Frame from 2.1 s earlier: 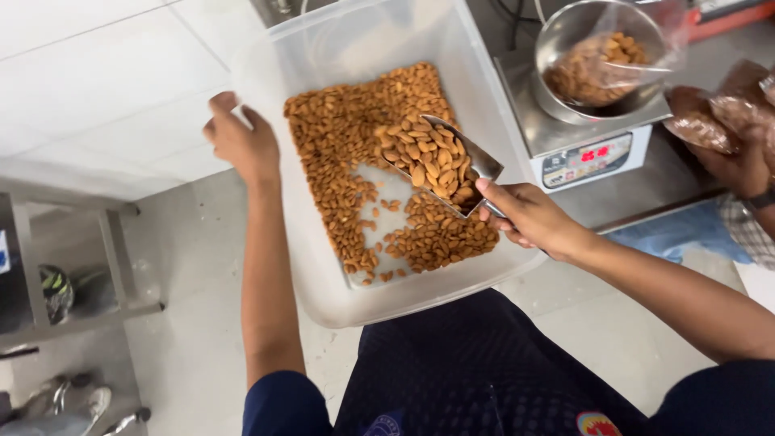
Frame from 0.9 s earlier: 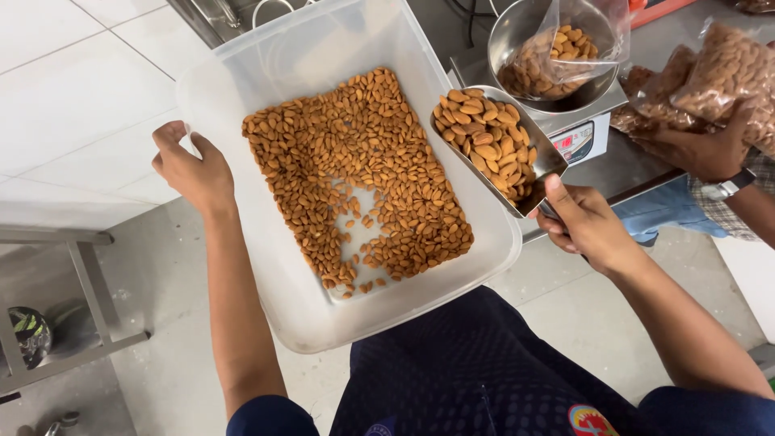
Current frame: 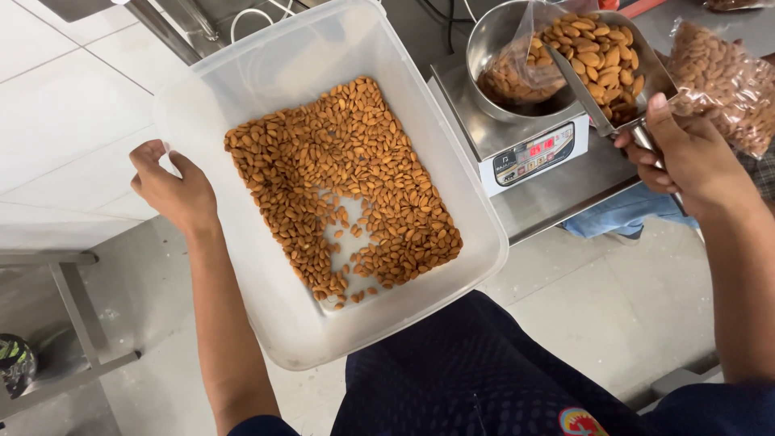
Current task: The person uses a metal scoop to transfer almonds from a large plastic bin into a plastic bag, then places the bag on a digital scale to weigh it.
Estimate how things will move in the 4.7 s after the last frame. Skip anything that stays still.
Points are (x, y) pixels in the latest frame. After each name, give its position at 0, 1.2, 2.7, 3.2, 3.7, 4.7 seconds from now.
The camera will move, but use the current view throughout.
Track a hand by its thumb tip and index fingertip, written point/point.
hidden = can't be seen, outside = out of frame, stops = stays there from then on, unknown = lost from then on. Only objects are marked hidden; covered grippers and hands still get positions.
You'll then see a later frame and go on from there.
metal scoop: (609, 79) (618, 70) hidden (378, 181) (340, 169) (301, 166)
right hand: (656, 96)/(626, 148) (659, 90)/(629, 132) unknown

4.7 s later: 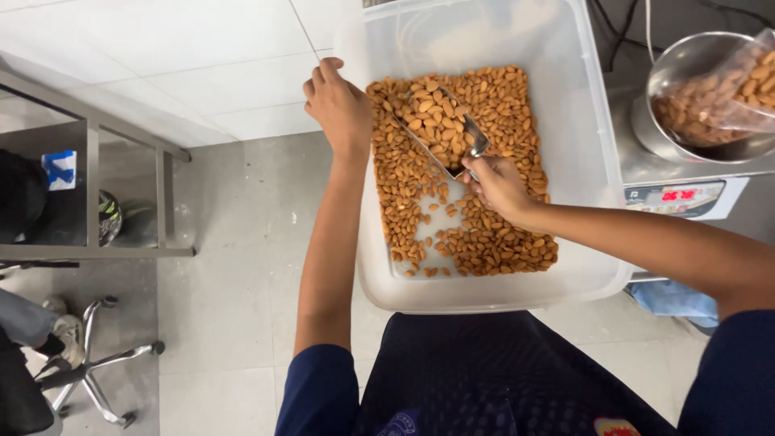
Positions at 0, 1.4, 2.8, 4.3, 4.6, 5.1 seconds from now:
metal scoop: (441, 127) outside outside outside outside (650, 174)
right hand: (467, 160)/(469, 182) outside outside outside outside (687, 225)/(674, 250)

